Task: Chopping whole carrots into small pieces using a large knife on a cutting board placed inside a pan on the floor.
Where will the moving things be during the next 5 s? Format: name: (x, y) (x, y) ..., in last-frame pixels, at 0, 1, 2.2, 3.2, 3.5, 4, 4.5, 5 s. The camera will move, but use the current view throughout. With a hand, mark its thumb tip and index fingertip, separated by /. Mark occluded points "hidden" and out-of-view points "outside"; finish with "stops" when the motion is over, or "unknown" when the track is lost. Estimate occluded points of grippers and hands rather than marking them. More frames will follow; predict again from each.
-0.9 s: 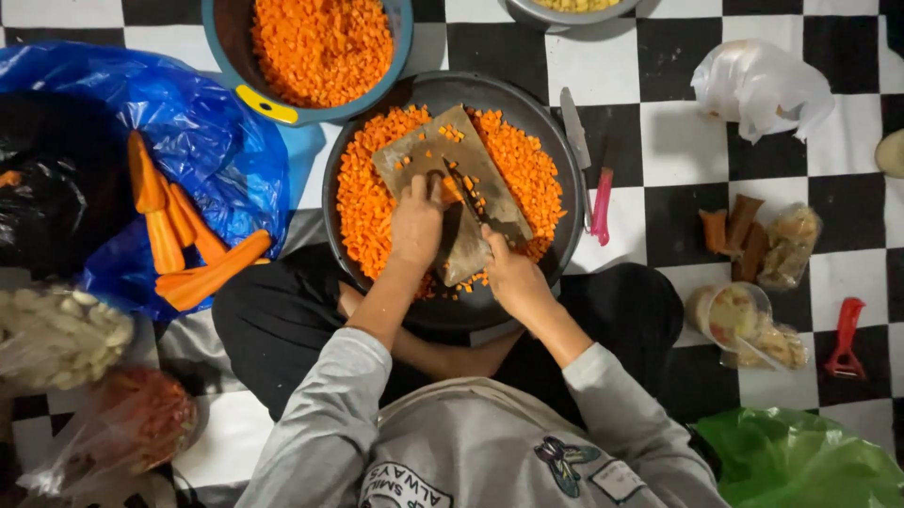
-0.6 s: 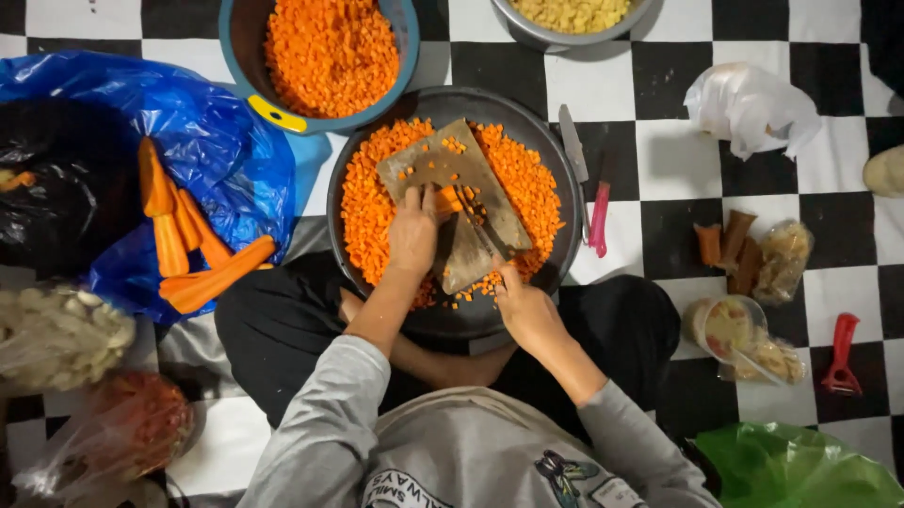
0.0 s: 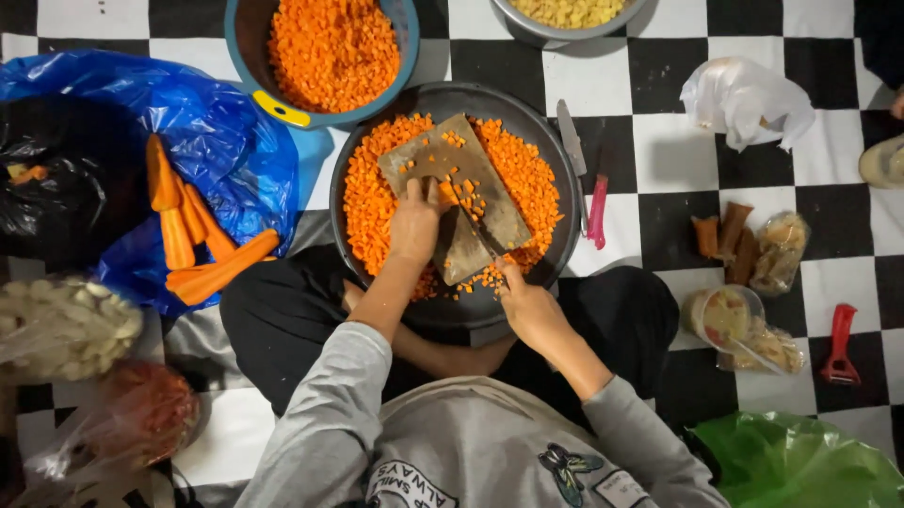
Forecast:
large knife: (484, 237) (464, 219) (459, 225) (465, 245) (447, 227) (449, 235) (463, 250) (460, 233)
bunch of carrot strips: (442, 195) (436, 205) (429, 204) (425, 198) (423, 200) (424, 202) (430, 200) (436, 190)
left hand: (438, 204)/(434, 178) (439, 212)/(432, 191) (432, 214)/(423, 191) (428, 211)/(416, 190) (415, 208)/(417, 193) (413, 204)/(414, 199) (420, 203)/(420, 197) (425, 195)/(426, 191)
right hand: (504, 291)/(500, 265) (486, 275)/(480, 246) (483, 277)/(477, 255) (482, 294)/(478, 270) (464, 277)/(462, 251) (472, 290)/(466, 263) (484, 304)/(480, 280) (477, 281)/(473, 251)

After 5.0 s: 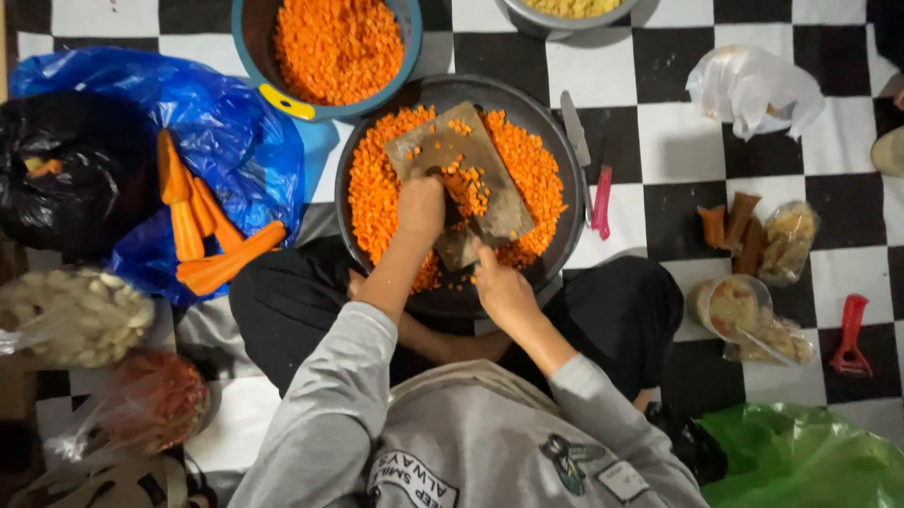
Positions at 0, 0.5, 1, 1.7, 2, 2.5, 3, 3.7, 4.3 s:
bunch of carrot strips: (442, 186) (441, 191) (435, 193) (432, 189) (431, 188) (434, 188) (437, 191) (433, 190) (427, 202)
left hand: (432, 191)/(433, 187) (432, 192)/(431, 188) (426, 195)/(428, 191) (420, 191)/(427, 187) (423, 191)/(426, 192) (424, 190)/(429, 191) (432, 197)/(433, 191) (424, 191)/(425, 189) (420, 210)/(423, 198)

